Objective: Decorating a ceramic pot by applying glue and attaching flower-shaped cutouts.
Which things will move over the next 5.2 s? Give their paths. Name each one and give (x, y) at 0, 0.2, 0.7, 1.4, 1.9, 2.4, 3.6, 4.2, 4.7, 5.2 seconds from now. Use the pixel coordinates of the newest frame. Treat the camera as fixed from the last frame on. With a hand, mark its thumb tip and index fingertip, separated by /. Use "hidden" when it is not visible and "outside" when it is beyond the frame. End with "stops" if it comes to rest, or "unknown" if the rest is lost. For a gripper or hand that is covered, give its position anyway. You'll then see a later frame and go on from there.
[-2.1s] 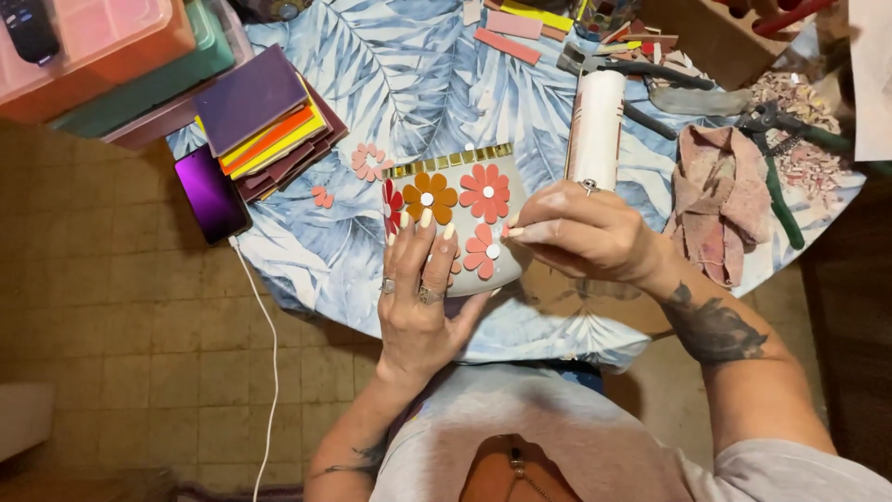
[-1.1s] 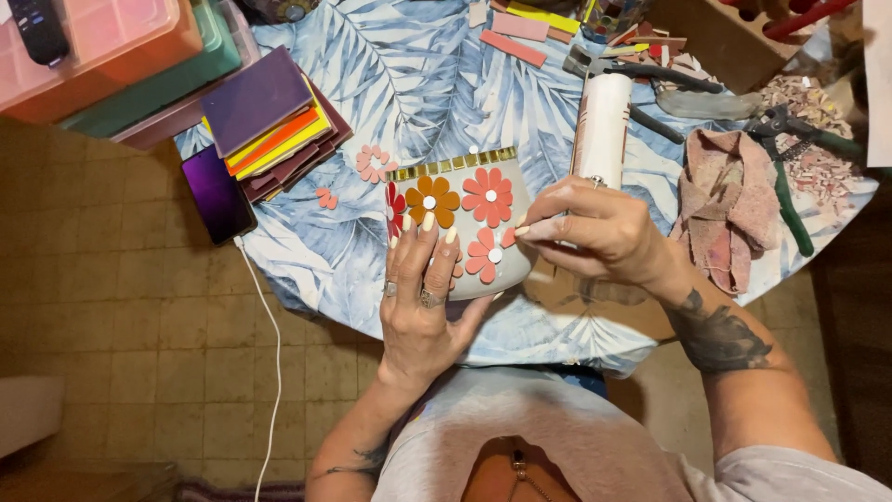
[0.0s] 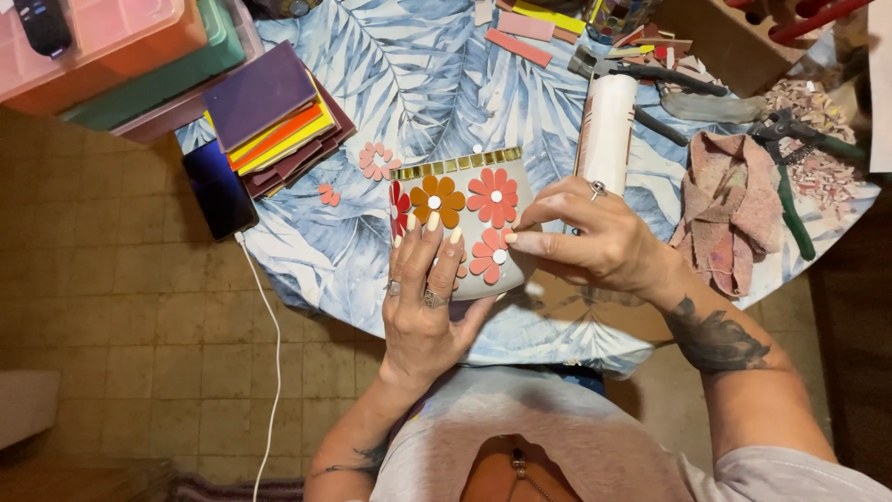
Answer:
pink petal piece: (325, 190) (325, 190) (325, 190) (325, 190) (325, 190) (325, 190) hidden (575, 263) (528, 249) (558, 291)
right hand: (519, 247)/(517, 248) (519, 247)/(516, 245) (525, 253)/(516, 246) (520, 247)/(518, 248) (521, 249)/(518, 248) (561, 163)/(553, 154) (344, 152)/(340, 157) (568, 258)/(572, 240) (532, 241)/(529, 230) (582, 244)/(596, 229)

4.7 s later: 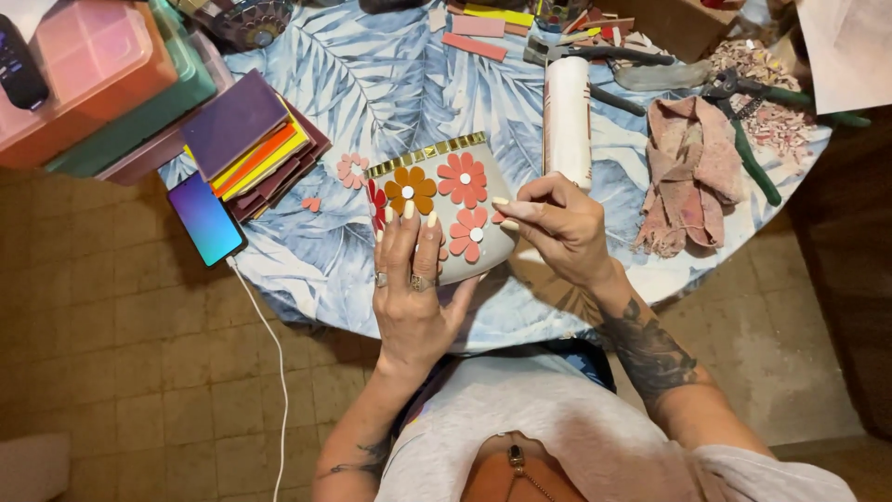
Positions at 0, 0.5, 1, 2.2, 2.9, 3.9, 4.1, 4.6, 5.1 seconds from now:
ceramic pot with flowers: (443, 209) (445, 207) (435, 216) (428, 218) (429, 221) (432, 218) (433, 218) (436, 215) (439, 215)
white glue bottle: (567, 127) (567, 127) (626, 112) (728, 292) (675, 298) (668, 270) (701, 282) (676, 262) (705, 144)
pink petal piece: (498, 218) (539, 255) (574, 286) stops
right hand: (505, 216)/(501, 205) (556, 216)/(567, 200) (581, 161)/(585, 128) (579, 284)/(584, 236) (577, 318)/(600, 232) (562, 285)/(591, 226) (591, 280)/(590, 238) (601, 242)/(605, 173) (668, 136)/(646, 122)

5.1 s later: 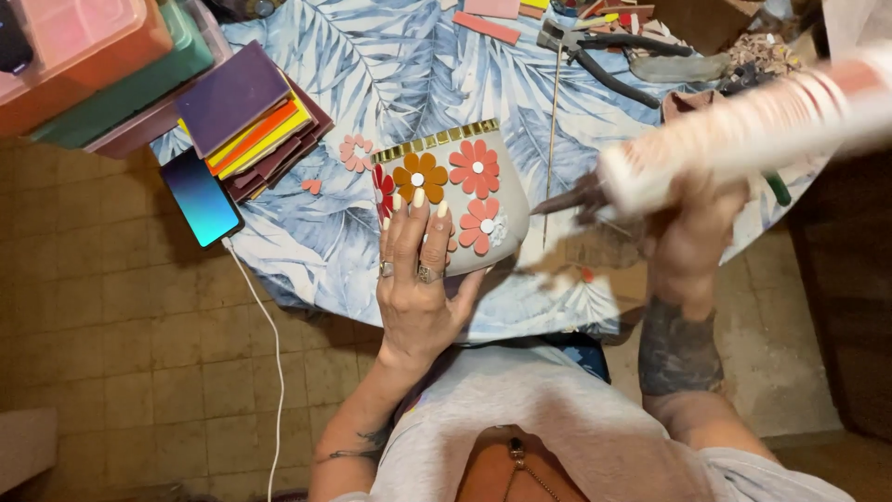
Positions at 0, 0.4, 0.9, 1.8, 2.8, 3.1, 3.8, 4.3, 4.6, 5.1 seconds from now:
white glue bottle: (746, 132) (632, 128) (639, 124) stops
pink petal piece: (587, 275) (587, 275) (588, 273) (497, 235) (489, 234) (489, 235) (497, 232) (487, 235) stops
right hand: (696, 124)/(670, 109) (613, 153)/(661, 141) (587, 270)/(593, 266) (517, 255)/(508, 253) (505, 249)/(503, 250) (505, 248)/(504, 250) (505, 249)/(503, 249) (501, 269)/(492, 243) (498, 273)/(490, 243) (486, 288)/(482, 236)

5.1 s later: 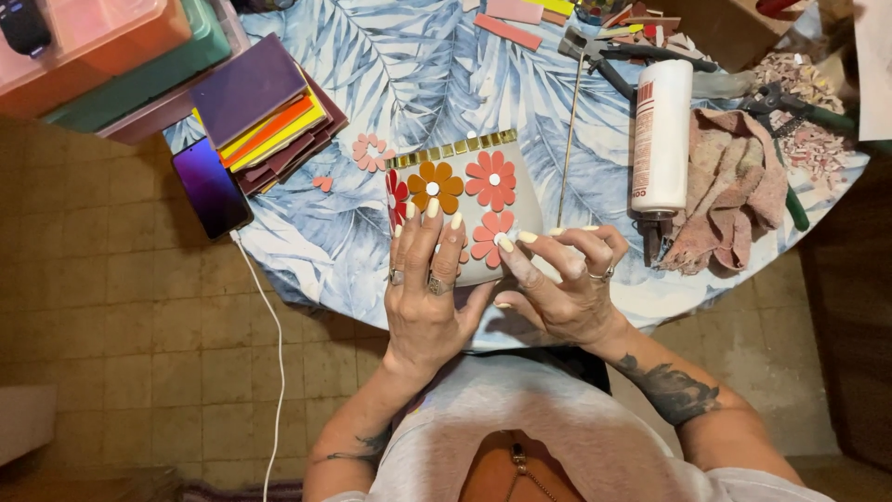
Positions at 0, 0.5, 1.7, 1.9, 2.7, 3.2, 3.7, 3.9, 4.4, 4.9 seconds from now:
right hand: (499, 301)/(498, 248) (514, 263)/(518, 258) (514, 261)/(521, 255) (515, 261)/(524, 254) (509, 259)/(525, 253) (514, 258)/(525, 254) (507, 301)/(511, 266) (502, 303)/(500, 254) (518, 276)/(530, 253) (508, 261)/(526, 257)

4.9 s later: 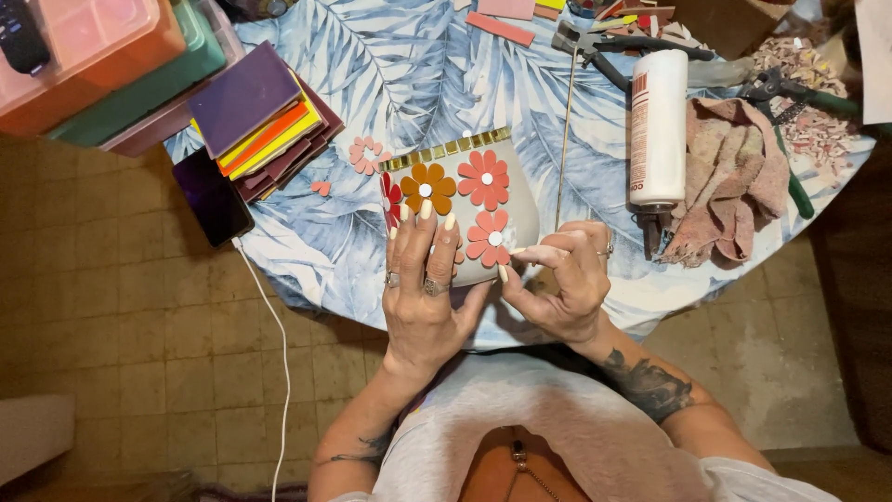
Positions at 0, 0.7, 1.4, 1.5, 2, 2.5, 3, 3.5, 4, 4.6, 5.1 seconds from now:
ceramic pot with flowers: (457, 208) (454, 209) (456, 208) (456, 209) (455, 210) (435, 219) (416, 195) (445, 205) (462, 217) (470, 203) (470, 204)
pink petal piece: (500, 219) (499, 220) (499, 220) (499, 220) (498, 221) (486, 226) (463, 211) (490, 216) (503, 231) (503, 215) (504, 216)
pink petal piece: (502, 255) (501, 257) (501, 256) (501, 256) (499, 256) (486, 261) (459, 244) (490, 252) (504, 267) (505, 252) (505, 251)
pink petal piece: (323, 190) (323, 190) (323, 190) (323, 190) (323, 190) (323, 190) hidden hidden hidden (543, 250) (519, 239)
left hand: (491, 268)/(455, 223) (490, 269)/(452, 224) (491, 267)/(453, 224) (491, 269)/(453, 224) (491, 269)/(453, 224) (486, 273)/(434, 232) (443, 267)/(425, 222) (478, 266)/(443, 229) (492, 278)/(455, 236) (493, 267)/(458, 221) (494, 266)/(460, 221)
right hand: (502, 261)/(520, 256) (509, 263)/(519, 254) (511, 260)/(516, 256) (511, 260)/(516, 256) (509, 273)/(513, 265) (393, 95)/(393, 89) (329, 195)/(313, 198) (362, 128)/(344, 132) (566, 237)/(570, 222) (550, 246)/(552, 233) (524, 245)/(532, 235)

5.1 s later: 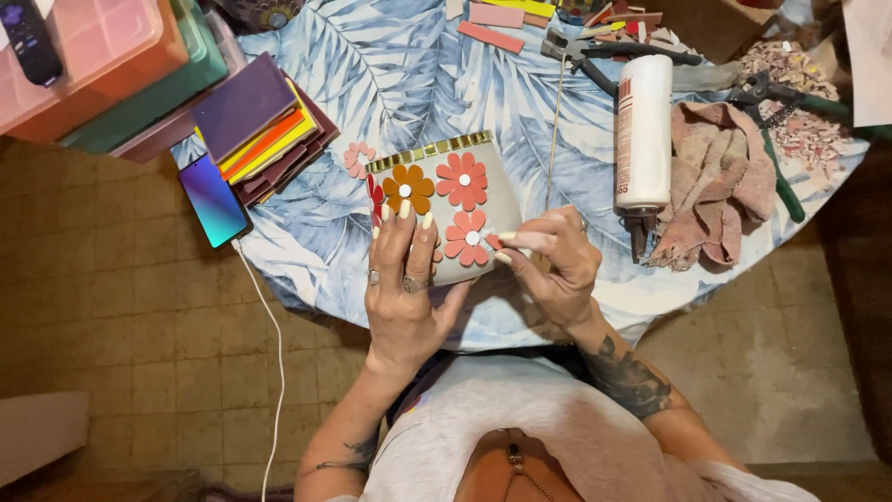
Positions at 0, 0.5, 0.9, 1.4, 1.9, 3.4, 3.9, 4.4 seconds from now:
pink petal piece: hidden hidden hidden hidden (548, 228) (488, 228) stops
right hand: (498, 249)/(506, 239) (509, 250)/(498, 251) (509, 248)/(494, 253) (535, 237)/(520, 237) (559, 240)/(552, 233) (496, 222)/(500, 216) (493, 224)/(505, 220) (489, 225)/(504, 224)

